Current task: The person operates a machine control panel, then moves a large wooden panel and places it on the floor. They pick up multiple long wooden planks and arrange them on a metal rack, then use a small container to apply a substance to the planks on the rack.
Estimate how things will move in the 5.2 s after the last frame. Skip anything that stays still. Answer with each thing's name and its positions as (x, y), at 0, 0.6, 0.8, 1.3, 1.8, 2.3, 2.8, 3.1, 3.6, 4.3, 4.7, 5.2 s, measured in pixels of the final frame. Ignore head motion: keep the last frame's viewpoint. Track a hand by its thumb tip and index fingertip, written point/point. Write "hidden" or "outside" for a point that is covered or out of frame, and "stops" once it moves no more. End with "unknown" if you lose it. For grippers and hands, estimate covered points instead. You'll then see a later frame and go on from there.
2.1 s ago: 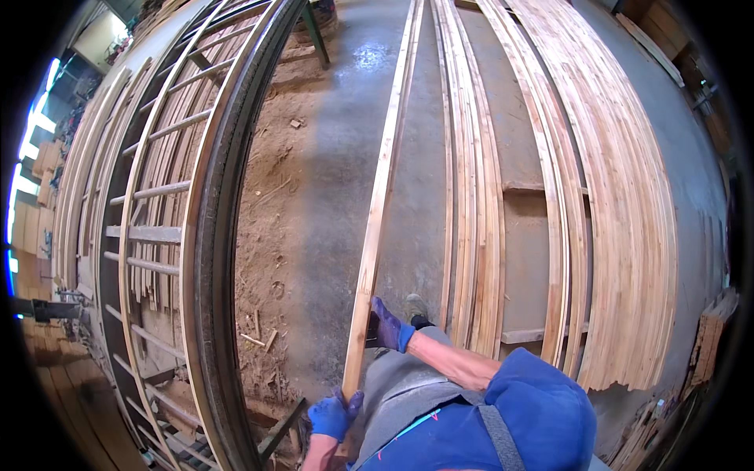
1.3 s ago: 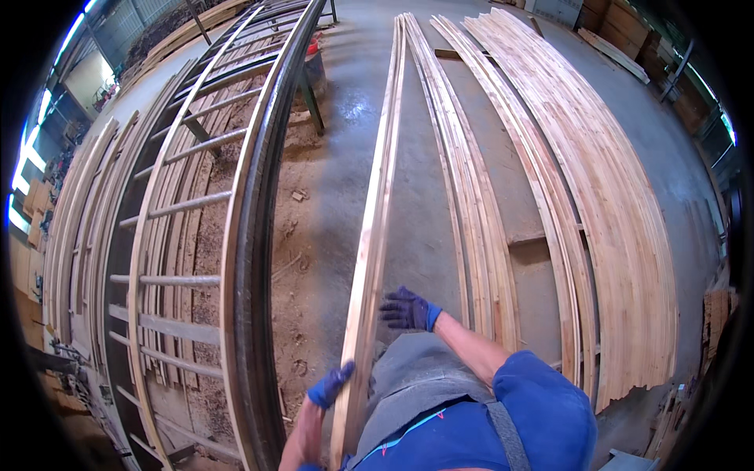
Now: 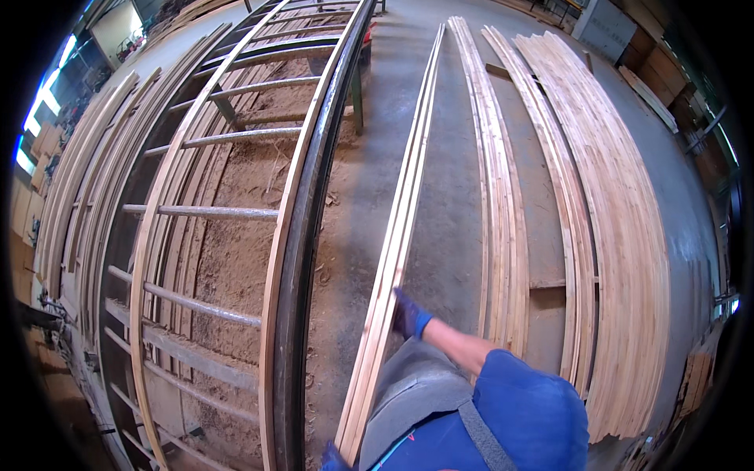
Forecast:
bundle of long wooden planks: (397, 241) (427, 203) (423, 200) (384, 204) (273, 276) (220, 311) (224, 264) (226, 254) (224, 265) (233, 259) (217, 223) (243, 147)
left hand: (355, 460)/(333, 449) outside outside outside outside outside outside outside outside outside (217, 439)/(195, 430) (236, 228)/(228, 211)
right hand: (395, 288)/(377, 300) (423, 247)/(412, 253) (417, 255)/(408, 260) (380, 258)/(365, 263) (277, 314)/(267, 311) (227, 370)/(222, 369) (211, 347)/(218, 344) (210, 367)/(217, 364) (205, 367)/(214, 365) (208, 372)/(219, 375) (245, 299)/(248, 303) (243, 115)/(243, 109)

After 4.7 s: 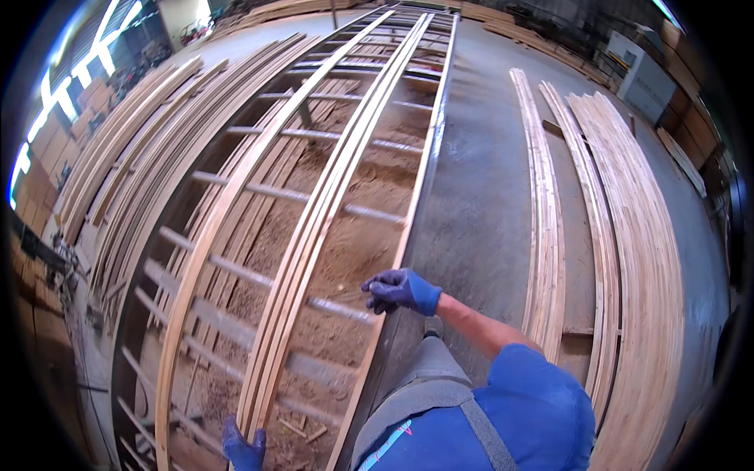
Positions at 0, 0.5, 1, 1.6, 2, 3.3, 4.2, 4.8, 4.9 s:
bundle of long wooden planks: (320, 212) (305, 156) (305, 156) (305, 156) (305, 156) (381, 125) (376, 89) (382, 84) (382, 84)
long pale wooden plank: hidden hidden hidden hidden hidden hidden (397, 46) (419, 20) (422, 17)
left hand: (259, 434)/(232, 420) (355, 219)/(348, 201) (405, 112)/(401, 105) (420, 69)/(414, 67) (408, 61)/(410, 67) (400, 72)/(394, 77) (406, 51)/(403, 59) (398, 27)/(398, 31) (403, 24)/(399, 27)
right hand: (373, 284)/(367, 290) (441, 117)/(435, 112) (466, 72)/(463, 70) (470, 45)/(468, 44) (450, 36)/(450, 37) (422, 32)/(417, 31) (416, 20)/(416, 19) (429, 13)/(428, 12) (432, 11)/(431, 10)

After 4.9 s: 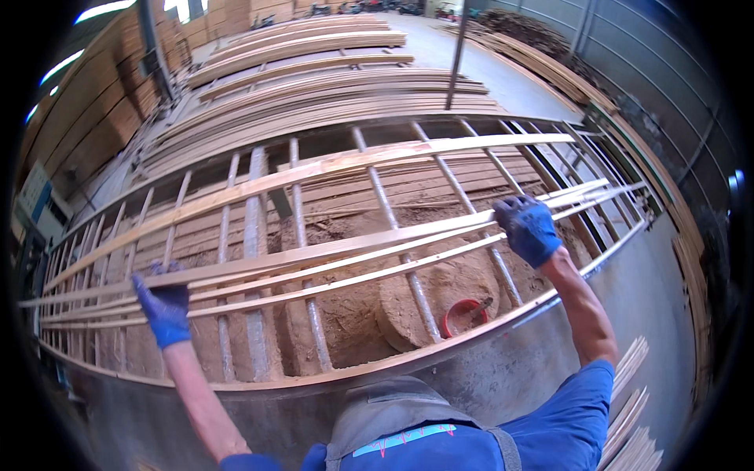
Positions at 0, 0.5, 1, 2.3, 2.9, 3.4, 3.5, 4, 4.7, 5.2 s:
long pale wooden plank: (324, 251) (352, 268) (156, 316) hidden (210, 323) (240, 334) (239, 339) (187, 350) (127, 330) (139, 339)
long thin wooden plank: (318, 378) (318, 378) (318, 378) (318, 378) (318, 378) (318, 378) (318, 378) (318, 378) (202, 390) (214, 381)
right hand: (501, 219)/(498, 214) (399, 259)/(396, 246) (150, 342)/(147, 332) unknown

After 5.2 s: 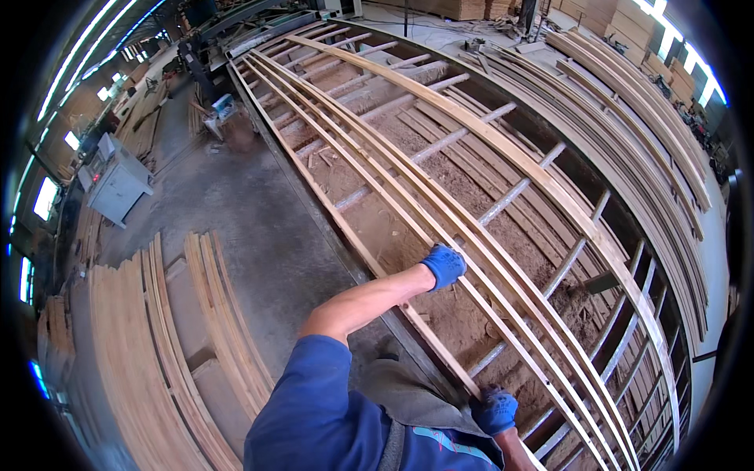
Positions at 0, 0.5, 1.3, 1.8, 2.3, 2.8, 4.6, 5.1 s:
bundle of long wooden planks: (465, 230) (470, 231) (405, 167) (418, 187) (403, 165) (371, 122) stops
long thin wooden plank: (430, 339) (446, 334) (239, 70) stops
left hand: (454, 273)/(451, 270) (451, 268)/(458, 255) (276, 203)/(279, 195) (248, 181)/(250, 181) (232, 179)/(232, 183) (212, 148)/(213, 152) (209, 138)/(210, 142) (180, 178)/(183, 181)
right hand: (473, 401)/(481, 395) (487, 399)/(497, 391) (351, 175)/(367, 138) (378, 168)/(391, 143) (336, 127)/(354, 104) (278, 64)/(287, 63) (228, 72)/(232, 70) (228, 112)/(230, 113)

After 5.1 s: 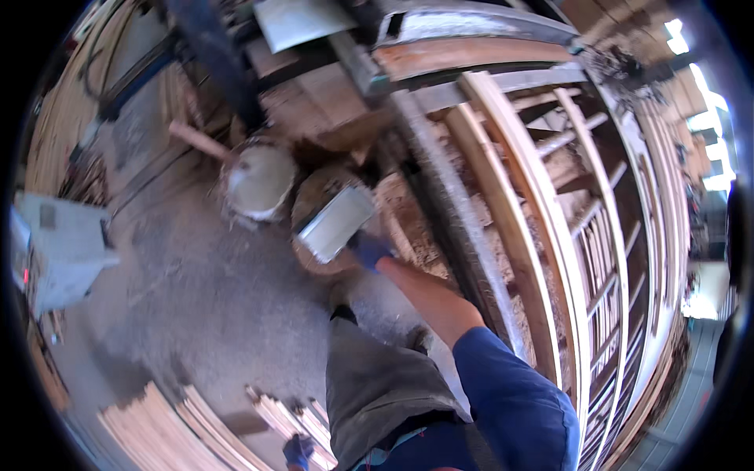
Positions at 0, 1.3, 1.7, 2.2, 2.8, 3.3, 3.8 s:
blue glue applicator container: (337, 224) (530, 71) (510, 62) (612, 320) (600, 405) (587, 460) outside
left hand: (292, 431)/(301, 430) (329, 354)/(337, 355) (327, 366)/(333, 368) (376, 387)/(376, 385) (385, 455)/(386, 453) outside outside
right hand: (347, 240)/(349, 237) (531, 101)/(530, 102) (523, 97)/(520, 97) (598, 333)/(596, 325) (587, 411)/(586, 403) (580, 459)/(580, 456) outside/(576, 469)

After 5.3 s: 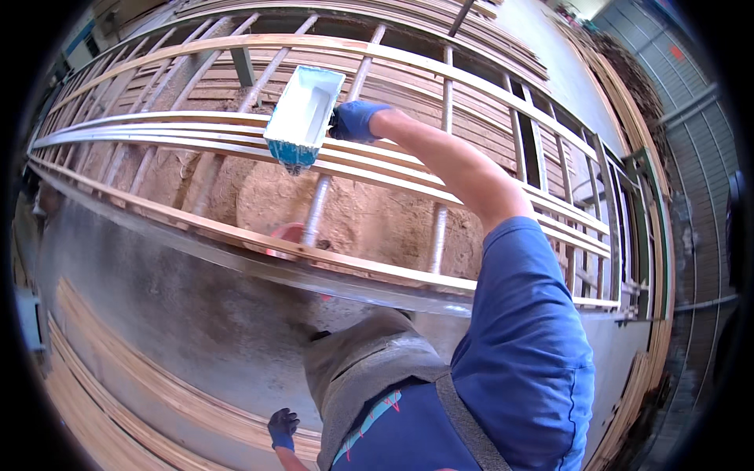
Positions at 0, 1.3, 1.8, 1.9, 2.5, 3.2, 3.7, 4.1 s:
bundle of long wooden planks: (242, 135) (471, 176) (231, 174) stops
blue glue applicator container: (304, 115) (611, 261) (557, 216) (522, 198) (549, 220) (619, 250) (595, 228) (548, 180)
left hand: (281, 409)/(285, 409) (562, 215)/(536, 212) (517, 210)/(511, 198) (485, 258)/(471, 241) (425, 387)/(435, 388) (486, 385)/(489, 385) (481, 396)/(482, 396) (399, 418)/(401, 414)
right hand: (341, 136)/(342, 134) (615, 273)/(615, 270) (574, 228)/(575, 229) (546, 212)/(545, 213) (560, 235)/(558, 234) (626, 262)/(626, 261) (603, 240)/(601, 238) (558, 198)/(554, 199)

